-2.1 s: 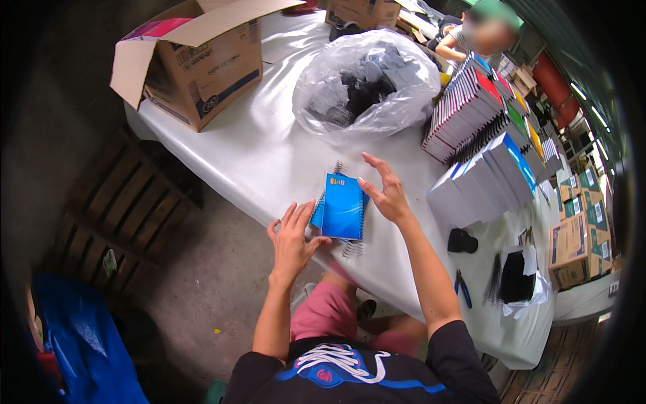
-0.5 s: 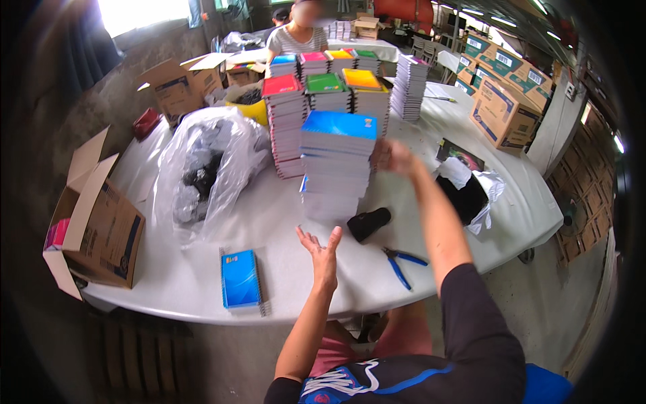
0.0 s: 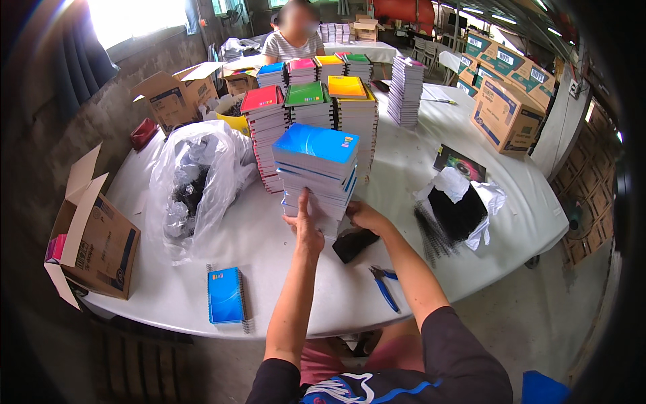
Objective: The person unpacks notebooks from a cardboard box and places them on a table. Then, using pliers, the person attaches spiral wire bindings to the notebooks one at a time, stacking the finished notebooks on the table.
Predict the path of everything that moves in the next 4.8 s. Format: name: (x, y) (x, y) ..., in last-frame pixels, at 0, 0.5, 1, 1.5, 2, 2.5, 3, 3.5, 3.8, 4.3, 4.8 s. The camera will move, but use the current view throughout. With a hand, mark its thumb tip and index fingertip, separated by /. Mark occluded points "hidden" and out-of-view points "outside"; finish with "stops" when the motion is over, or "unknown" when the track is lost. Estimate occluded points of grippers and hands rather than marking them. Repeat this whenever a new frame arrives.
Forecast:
blue notebook: (317, 143) (318, 139) (329, 125) (334, 245) (308, 304) (303, 306) (299, 303) (300, 306) (303, 312) stops
black rubber pad: (354, 243) (354, 243) (354, 243) (354, 243) (354, 243) (354, 243) (354, 243) (354, 243) (356, 240) (348, 290) (356, 278)
black spiral wire coil: hidden hidden hidden hidden (429, 218) (378, 286) (358, 298) (373, 304) (378, 308) (379, 305) (347, 293)
left hand: (303, 193)/(289, 212) (305, 142)/(267, 132) (309, 139)/(282, 127) (312, 235)/(311, 226) (341, 298)/(315, 287) (343, 296)/(321, 288) (348, 294)/(324, 283) (345, 304)/(322, 289) (347, 302)/(318, 296) (347, 302)/(319, 296) (344, 300)/(309, 280)
right hand: (349, 219)/(340, 212) (334, 123)/(342, 131) (336, 124)/(347, 120) (374, 249)/(372, 222) (433, 216)/(432, 202) (372, 287)/(363, 276) (349, 293)/(345, 291) (360, 287)/(350, 279) (373, 237)/(362, 229) (364, 293)/(350, 290) (356, 287)/(344, 278)

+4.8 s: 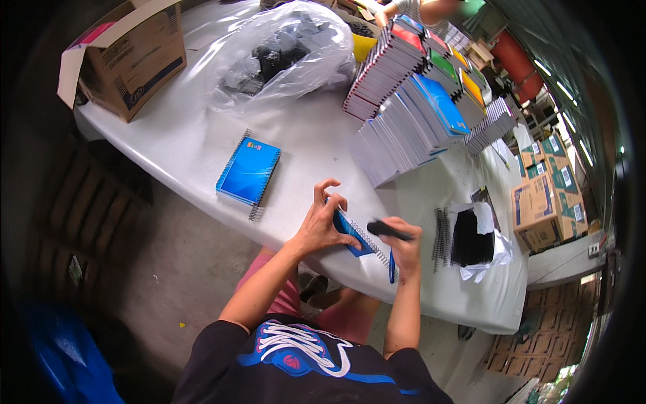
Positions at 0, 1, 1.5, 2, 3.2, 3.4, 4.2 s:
blue notebook: (352, 234) (353, 230) (354, 216) (339, 210) (296, 194) (255, 166) (255, 168)
black rubber pad: (389, 230) (399, 208) stops
blue-handled pliers: (392, 263) (392, 263) (388, 253) (358, 245) (405, 255) stops
black spiral wire coil: (367, 239) (363, 226) (363, 213) (351, 203) (296, 166) (238, 148) (240, 154)
left hand: (358, 244)/(343, 205) (352, 225)/(335, 201) (350, 218)/(299, 169) (342, 217)/(297, 170) (262, 194)/(241, 175) (232, 184)/(211, 169) (201, 182)/(189, 171)
right hand: (375, 239)/(374, 224) (400, 225)/(410, 205) (382, 260)/(397, 238) (348, 258)/(357, 231) (322, 186)/(333, 164) (273, 153)/(279, 136) (460, 103)/(473, 103)

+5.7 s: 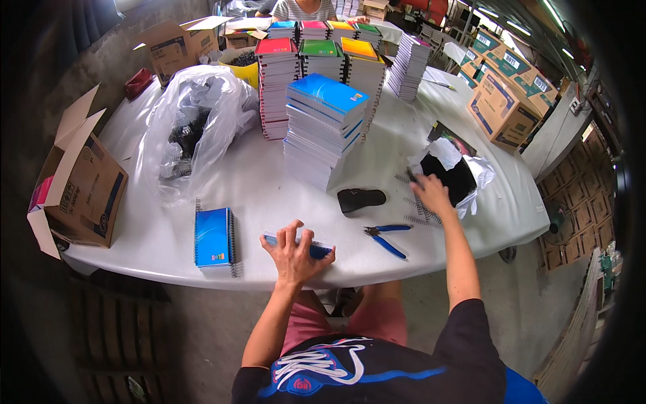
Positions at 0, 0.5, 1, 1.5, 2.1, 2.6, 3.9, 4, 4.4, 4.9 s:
blue notebook: (304, 246) (299, 250) (303, 247) (308, 246) (305, 248) (313, 248) (322, 247) (318, 245) (318, 242) (330, 240)
black rubber pad: (360, 200) (360, 200) (360, 200) (360, 200) (360, 200) (360, 200) (361, 232) (341, 247) (331, 249) (305, 225)
black spiral wire coil: hidden (416, 208) (414, 183) (354, 243) (345, 244) (362, 247) (356, 255) (360, 255) (352, 256) (333, 241)
left hand: (329, 248)/(309, 239) (327, 248)/(303, 242) (332, 244)/(308, 240) (335, 245)/(312, 236) (331, 252)/(305, 236) (333, 250)/(306, 236) (334, 253)/(305, 238) (334, 253)/(304, 237) (331, 251)/(287, 223) (333, 253)/(288, 225)
right hand: (418, 187)/(418, 175) (413, 221)/(416, 213) (419, 204)/(416, 193) (342, 248)/(337, 239) (348, 249)/(341, 241) (370, 206)/(361, 200) (354, 239)/(345, 236) (356, 241)/(343, 235) (344, 240)/(328, 233) (327, 234)/(308, 227)

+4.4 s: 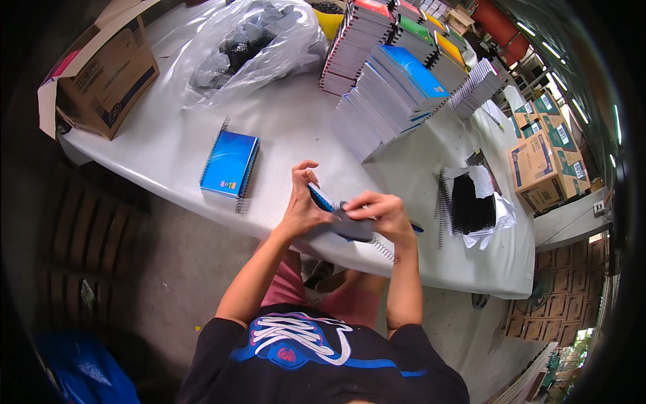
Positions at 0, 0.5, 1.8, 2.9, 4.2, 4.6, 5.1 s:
blue notebook: (331, 209) (340, 213) (340, 199) (331, 182) (239, 166) (229, 162) (229, 162)
black rubber pad: (352, 222) (333, 188) (399, 186) stops
blue-handled pliers: (416, 228) (416, 228) (370, 224) (408, 234) stops
black spiral wire coil: (365, 236) (353, 215) (359, 192) (336, 159) (221, 149) (211, 153) (211, 153)
left hand: (346, 224)/(315, 178) (346, 226)/(314, 180) (345, 199)/(297, 153) (289, 178)/(279, 159) (225, 198)/(213, 176) (206, 196)/(181, 175) unknown
right hand: (366, 218)/(358, 204) (350, 205)/(336, 190) (355, 237)/(366, 210) (370, 219)/(384, 199) (252, 146)/(252, 131) (273, 117)/(271, 93) (415, 77)/(419, 81)

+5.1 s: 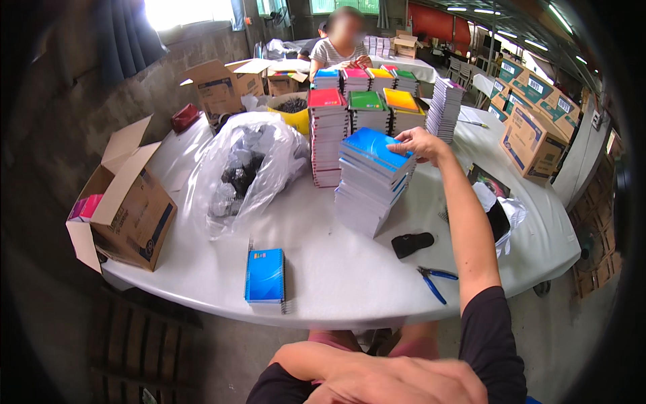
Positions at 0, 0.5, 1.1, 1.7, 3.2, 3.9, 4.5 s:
blue notebook: (381, 147) (413, 189) (343, 287) (348, 287) (359, 285) (362, 286) (366, 283)
black rubber pad: (412, 243) (412, 243) (412, 243) (412, 243) (412, 243) (416, 250) (400, 268)
black spiral wire coil: hidden hidden (449, 228) hidden (399, 285) (411, 291) (409, 289)
left hand: outside (411, 273)/(379, 235) (356, 287)/(358, 283) (377, 287)/(358, 280) (385, 290)/(364, 278) (383, 291)/(361, 280) (383, 289)/(357, 275)
right hand: (385, 148)/(391, 146) (429, 204)/(444, 193) (448, 238)/(457, 225) (433, 248)/(427, 232) (394, 284)/(392, 272) (415, 264)/(407, 254) (398, 279)/(391, 272)

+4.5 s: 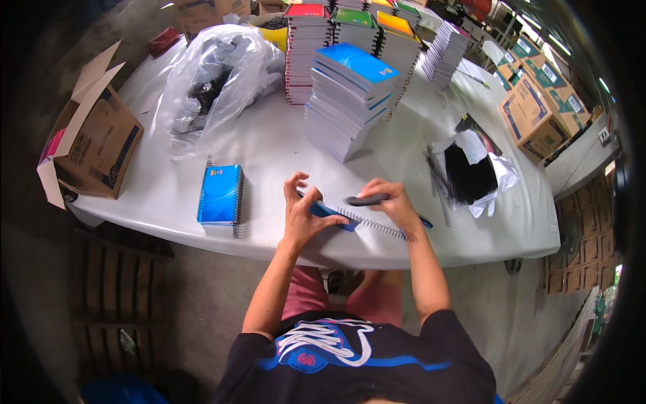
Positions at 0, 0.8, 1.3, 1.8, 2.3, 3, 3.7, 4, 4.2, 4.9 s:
blue notebook: (329, 212) (335, 214) (337, 214) (338, 201) (332, 194) (335, 183) (266, 200) (231, 192) (226, 194) (220, 193)
black rubber pad: (367, 199) (336, 194) (338, 183) (379, 174) stops
blue-handled pliers: (424, 220) (424, 220) (424, 220) (402, 225) (356, 225) (342, 244) (407, 222) stops
black spiral wire coil: (376, 225) (352, 216) (348, 210) (352, 195) (344, 186) (340, 182) (257, 176) (212, 187) (207, 187) (202, 188)
left hand: (347, 221)/(319, 201) (344, 221)/(306, 184) (340, 210)/(308, 186) (334, 202)/(304, 171) (327, 200)/(291, 171) (323, 199)/(295, 180) (232, 220)/(224, 209) (217, 217)/(202, 203) (221, 221)/(200, 203) (224, 222)/(204, 206)
right hand: (364, 212)/(357, 202) (350, 206)/(332, 194) (355, 190)/(339, 178) (399, 233)/(407, 214) (347, 239)/(348, 210) (353, 234)/(334, 219) (289, 186)/(292, 165) (243, 174)/(243, 155) (232, 171)/(236, 156) (375, 65)/(388, 76)

